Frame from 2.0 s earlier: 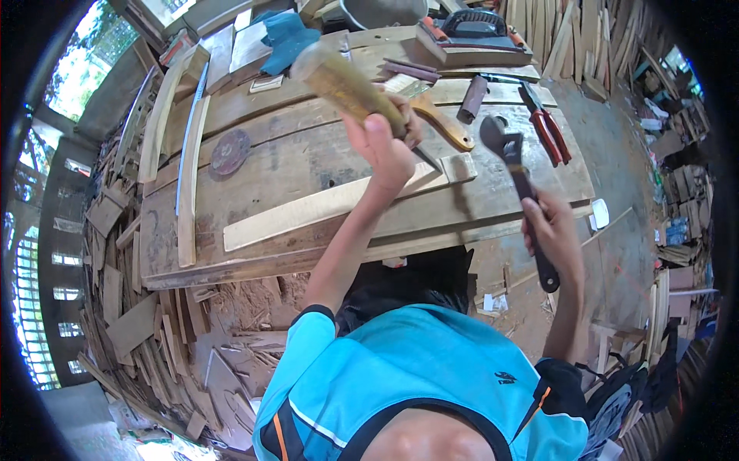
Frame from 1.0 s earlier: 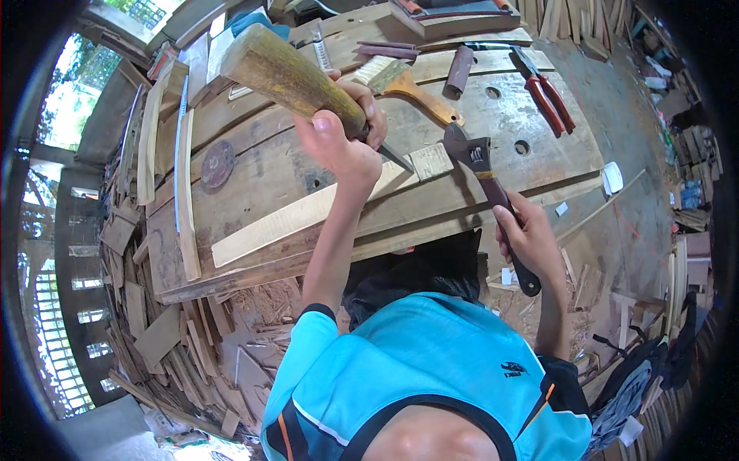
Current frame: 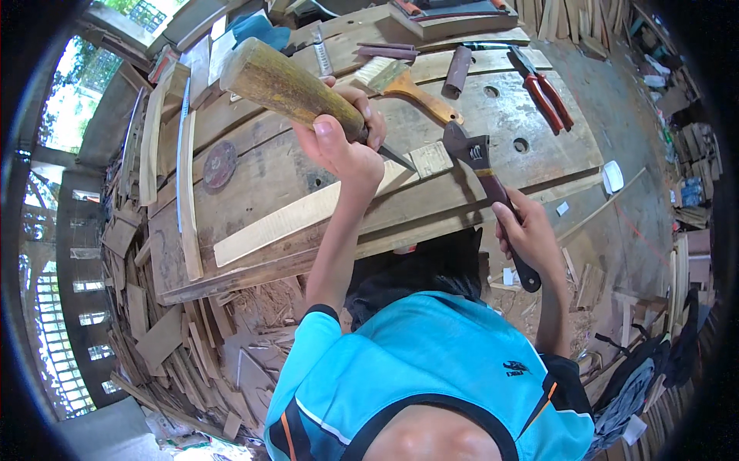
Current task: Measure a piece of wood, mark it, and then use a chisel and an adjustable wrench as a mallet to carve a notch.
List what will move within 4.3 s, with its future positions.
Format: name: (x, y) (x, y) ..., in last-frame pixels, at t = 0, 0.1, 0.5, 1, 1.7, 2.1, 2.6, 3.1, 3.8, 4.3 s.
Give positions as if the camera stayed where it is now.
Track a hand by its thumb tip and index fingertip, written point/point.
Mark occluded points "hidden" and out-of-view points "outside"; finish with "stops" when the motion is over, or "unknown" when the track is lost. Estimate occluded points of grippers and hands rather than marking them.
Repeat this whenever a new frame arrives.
wooden-handled chisel: (329, 108) (328, 112) (328, 113) (327, 111) (387, 73) (399, 71) (420, 68) (413, 75) (518, 74) (354, 50)
adjustable wrench: (493, 191) (494, 191) (494, 192) (493, 192) (497, 187) (597, 73) hidden (620, 87) (499, 209) (499, 208)
left hand: (311, 119)/(324, 79) (310, 122)/(323, 80) (308, 126)/(321, 82) (311, 126)/(325, 81) (400, 98)/(380, 65) (407, 102)/(386, 69) (428, 101)/(405, 66) (430, 96)/(405, 60) (540, 92)/(520, 72) (359, 45)/(356, 29)
right hand: (497, 206)/(489, 194) (497, 206)/(490, 195) (498, 206)/(489, 194) (496, 208)/(490, 195) (503, 200)/(496, 190) (608, 135)/(593, 87) (645, 82)/(609, 15) (647, 150)/(623, 96) (503, 222)/(493, 210) (502, 222)/(492, 210)

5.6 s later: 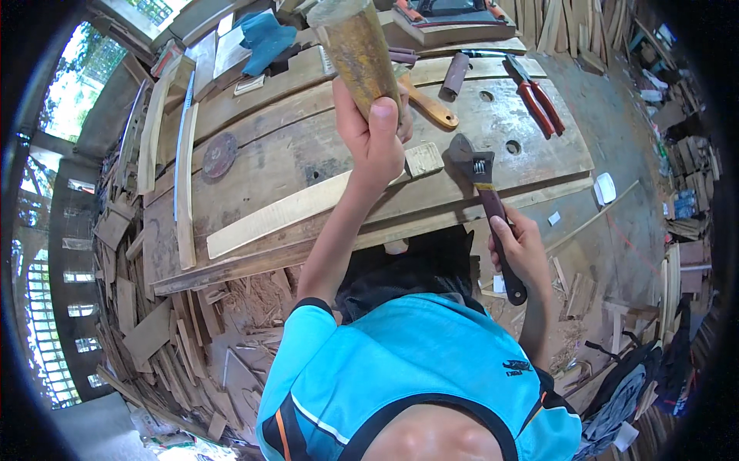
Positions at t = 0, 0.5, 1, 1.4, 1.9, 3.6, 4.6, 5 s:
wooden-handled chisel: (369, 83) (402, 71) (447, 68) (439, 63) (509, 91) (309, 120) (414, 75) (414, 68)
adjustable wrench: (491, 205) (550, 134) hidden (572, 132) (474, 201) (472, 202) (579, 64) (582, 71)
left hand: (379, 101)/(375, 61) (417, 97)/(399, 65) (461, 103)/(442, 62) (471, 89)/(452, 53) (534, 112)/(520, 95) (322, 91)/(279, 87) (448, 87)/(401, 47) (463, 85)/(415, 43)
right hand: (496, 218)/(486, 211) (571, 179)/(562, 141) (663, 159)/(658, 120) (588, 176)/(580, 144) (480, 214)/(470, 198) (476, 215)/(468, 198) (630, 109)/(618, 66) (625, 145)/(606, 89)

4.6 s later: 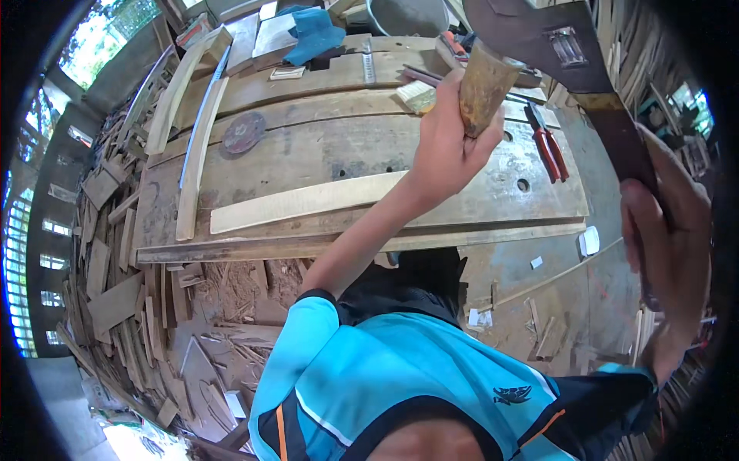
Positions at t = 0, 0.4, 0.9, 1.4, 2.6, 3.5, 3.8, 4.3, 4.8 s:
wooden-handled chisel: (480, 104) (483, 98) (352, 166) (349, 135) (485, 90) (361, 124) (292, 155) (295, 125) (306, 115)
adjustable wrench: (614, 129) (613, 135) (499, 223) (496, 225) (640, 112) (503, 195) (467, 204) (471, 211) (479, 210)
left hand: (504, 122)/(477, 78) (517, 123)/(490, 78) (329, 150)/(327, 140) (314, 119)/(305, 103) (503, 107)/(472, 73) (396, 127)/(381, 115) (247, 148)/(258, 142) (279, 130)/(281, 135) (312, 203)/(305, 183)
right hand: (643, 167)/(640, 136) (634, 193)/(626, 152) (503, 233)/(496, 218) (499, 237)/(492, 224) (629, 144)/(622, 114) (506, 210)/(499, 193) (467, 217)/(460, 207) (470, 223)/(463, 213) (474, 224)/(469, 213)

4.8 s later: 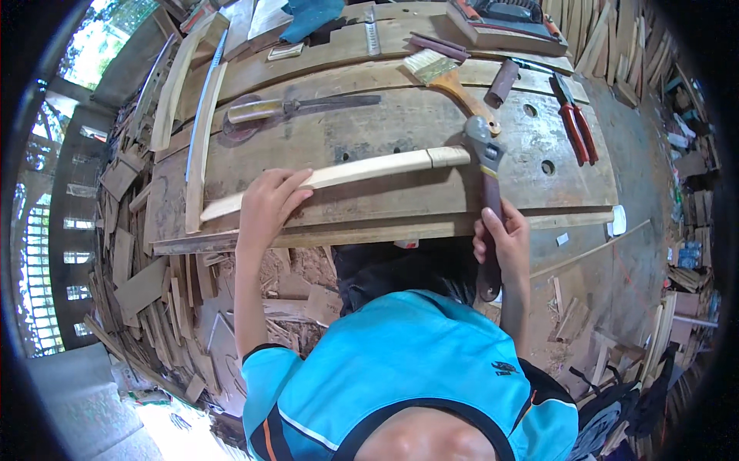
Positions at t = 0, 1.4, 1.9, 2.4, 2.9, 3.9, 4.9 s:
adjustable wrench: (491, 194) (548, 134) (498, 141) (462, 177) (443, 189) (432, 193) (385, 191)
pale marked wooden strip: (337, 174) (274, 189) (270, 195) (298, 176) (294, 182) (237, 199) (213, 201)
left hand: (309, 195)/(301, 175) (231, 216)/(230, 197) (230, 221)/(229, 203) (258, 209)/(244, 187) (190, 221)/(179, 230) (181, 208)/(172, 216) (160, 212)/(150, 220)
right hand: (485, 209)/(480, 196) (508, 166)/(508, 157) (475, 181)/(480, 173) (453, 198)/(455, 198) (439, 210)/(447, 210) (433, 210)/(435, 209) (393, 211)/(398, 201)

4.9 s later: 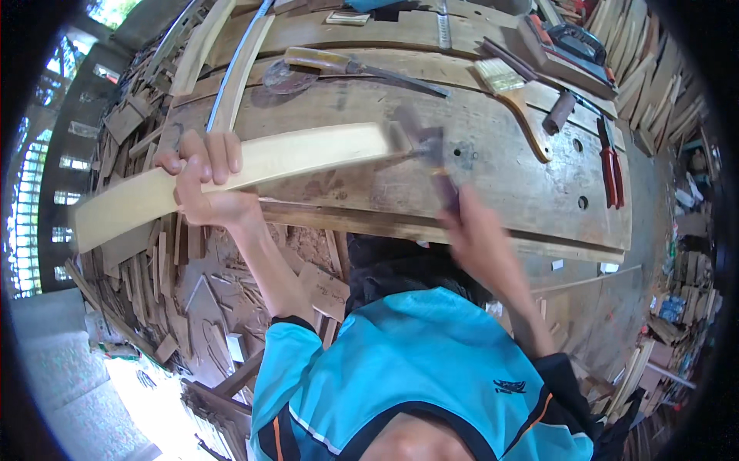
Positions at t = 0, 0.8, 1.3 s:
adjustable wrench: (445, 190) (526, 164) (509, 157)
pale marked wooden strip: (256, 160) (316, 158) (327, 156)
left hand: (184, 161)/(169, 170) (247, 177)/(263, 203) (320, 179)/(322, 186)
right hand: (449, 213)/(455, 204) (524, 179)/(532, 173) (512, 174)/(519, 155)

